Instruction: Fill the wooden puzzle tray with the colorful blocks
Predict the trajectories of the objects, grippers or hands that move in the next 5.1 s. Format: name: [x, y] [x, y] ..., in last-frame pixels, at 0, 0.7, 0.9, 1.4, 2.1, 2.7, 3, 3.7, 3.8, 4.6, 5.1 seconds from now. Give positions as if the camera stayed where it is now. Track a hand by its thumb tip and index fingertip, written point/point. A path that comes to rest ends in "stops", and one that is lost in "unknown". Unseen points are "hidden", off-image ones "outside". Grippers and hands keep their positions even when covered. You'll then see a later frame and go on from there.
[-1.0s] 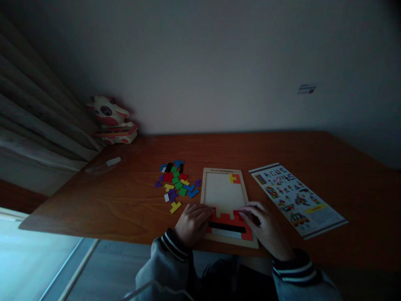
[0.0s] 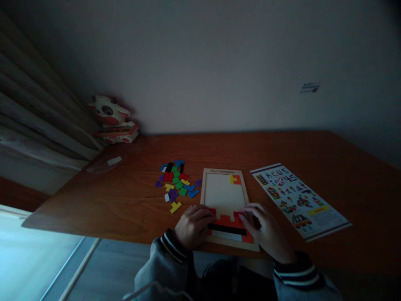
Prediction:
left hand: [206, 223]/[218, 221] [205, 218]/[216, 212] [205, 219]/[216, 212] [205, 221]/[215, 215] [213, 229]/[218, 220] [213, 225]/[214, 222] [213, 226]/[215, 223] [208, 216]/[213, 213] [208, 217]/[213, 213] [208, 216]/[212, 212] [182, 196]/[185, 188]

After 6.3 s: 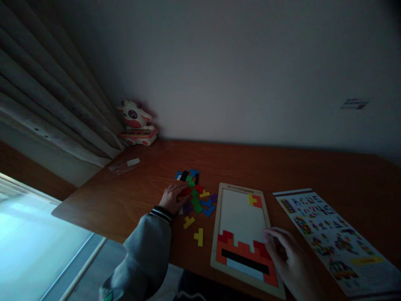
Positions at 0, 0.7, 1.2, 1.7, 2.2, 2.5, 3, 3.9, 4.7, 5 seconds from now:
red puzzle block: [186, 191] [188, 191] [193, 198] [193, 199] [193, 201] [212, 213] [235, 229] [236, 233] [239, 235] [239, 235]
red puzzle block: [199, 190] [198, 188] [206, 197] [206, 193] [218, 186] [272, 220] [286, 234] [275, 234] [248, 235] [247, 236]
left hand: [189, 195]/[188, 186] [190, 195]/[190, 185] [193, 204]/[194, 191] [193, 205]/[195, 192] [193, 206]/[195, 194] [211, 222]/[212, 205] [237, 243]/[239, 228] [238, 247]/[240, 232] [239, 246]/[243, 236] [236, 246]/[244, 238]
right hand: [265, 238]/[263, 233] [198, 188]/[200, 184] [214, 186]/[216, 183] [200, 196]/[205, 190] [213, 188]/[214, 186] [274, 219]/[269, 214] [282, 236]/[280, 232] [269, 240]/[266, 235] [253, 235]/[251, 237] [252, 237]/[250, 234]

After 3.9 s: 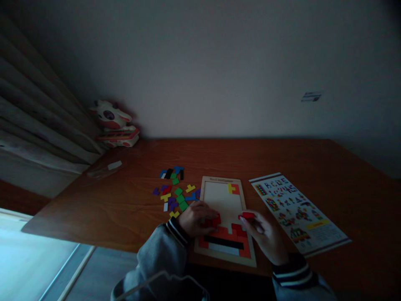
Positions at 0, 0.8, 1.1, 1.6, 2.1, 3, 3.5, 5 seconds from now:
red puzzle block: [247, 216] [226, 221] stops
left hand: [217, 233]/[219, 219] [218, 231]/[222, 222] [215, 232]/[222, 224] [217, 237]/[222, 229] [217, 236]/[221, 229] [195, 223]/[201, 219] [176, 210]/[179, 204] [173, 206]/[172, 198]
right hand: [242, 221]/[241, 218] [230, 220]/[229, 222] [230, 222]/[229, 219] [229, 225]/[227, 220] [233, 223]/[230, 217] [240, 227]/[237, 224] [241, 227]/[239, 222] [242, 227]/[240, 222]

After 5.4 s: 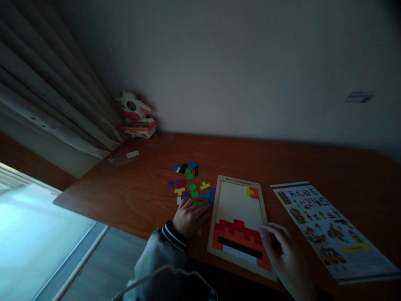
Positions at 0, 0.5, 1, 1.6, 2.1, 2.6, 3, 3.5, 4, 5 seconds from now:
blue L-shaped block: [209, 203] [208, 205] [200, 203] [212, 207] [223, 217] [226, 216] [227, 214] [225, 211] [226, 213] [226, 217]
blue L-shaped block: [206, 195] [206, 195] [204, 195] [245, 207] [258, 225] stops
left hand: [209, 214]/[211, 205] [205, 210]/[207, 205] [196, 204]/[200, 200] [206, 210]/[210, 206] [218, 212]/[221, 212] [224, 224]/[228, 219] [225, 226]/[229, 217] [221, 221]/[226, 216] [222, 223]/[227, 219] [229, 239]/[230, 227]
right hand: [262, 234]/[260, 228] [224, 210]/[220, 205] [207, 194]/[203, 195] [250, 209]/[245, 202] [265, 226]/[259, 223] [261, 226]/[257, 222] [261, 225]/[258, 222] [261, 225]/[259, 222] [263, 225]/[259, 222] [261, 227]/[260, 226]

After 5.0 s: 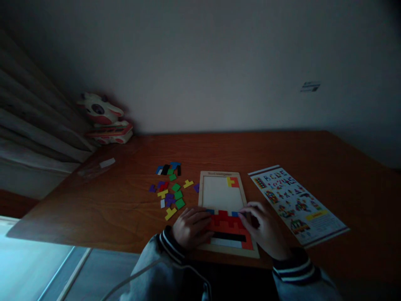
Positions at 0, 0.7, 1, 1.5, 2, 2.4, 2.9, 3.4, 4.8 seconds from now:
yellow T-shaped block: [184, 227] [184, 227] [184, 227] [184, 227] [184, 227] [185, 230] [184, 217] [185, 207] [182, 206]
left hand: [213, 233]/[213, 221] [207, 229]/[211, 224] [206, 230]/[211, 225] [174, 212]/[177, 203] [180, 209]/[185, 202] [190, 241]/[189, 220] [186, 230]/[189, 220] [179, 208]/[182, 203] [170, 212]/[173, 209]
right hand: [241, 215]/[241, 214] [243, 214]/[243, 217] [243, 215]/[243, 218] [244, 215]/[244, 212] [246, 212]/[246, 211] [246, 213]/[247, 212] [246, 215]/[246, 213] [245, 215]/[245, 213] [186, 221]/[178, 210]

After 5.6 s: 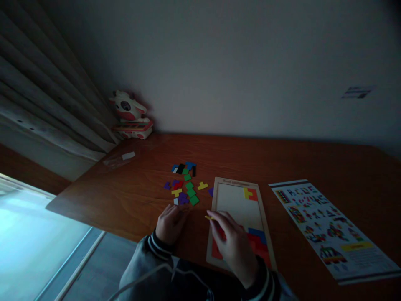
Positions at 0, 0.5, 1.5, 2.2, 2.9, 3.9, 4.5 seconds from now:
yellow T-shaped block: [187, 209] [221, 215] [232, 215] [233, 220] [232, 221] stops
yellow T-shaped block: [209, 217] [256, 216] [243, 217] [243, 221] [244, 223] [241, 224] [246, 226]
left hand: [187, 211]/[189, 207] [217, 211]/[215, 208] [230, 233]/[232, 222] [230, 233]/[233, 227] [226, 228]/[231, 223] [227, 235]/[231, 230] [190, 205]/[194, 196]
right hand: [215, 222]/[206, 213] [262, 227]/[258, 221] [249, 218]/[244, 215] [246, 223]/[243, 219] [251, 222]/[244, 219] [246, 226]/[245, 222] [259, 220]/[256, 215]

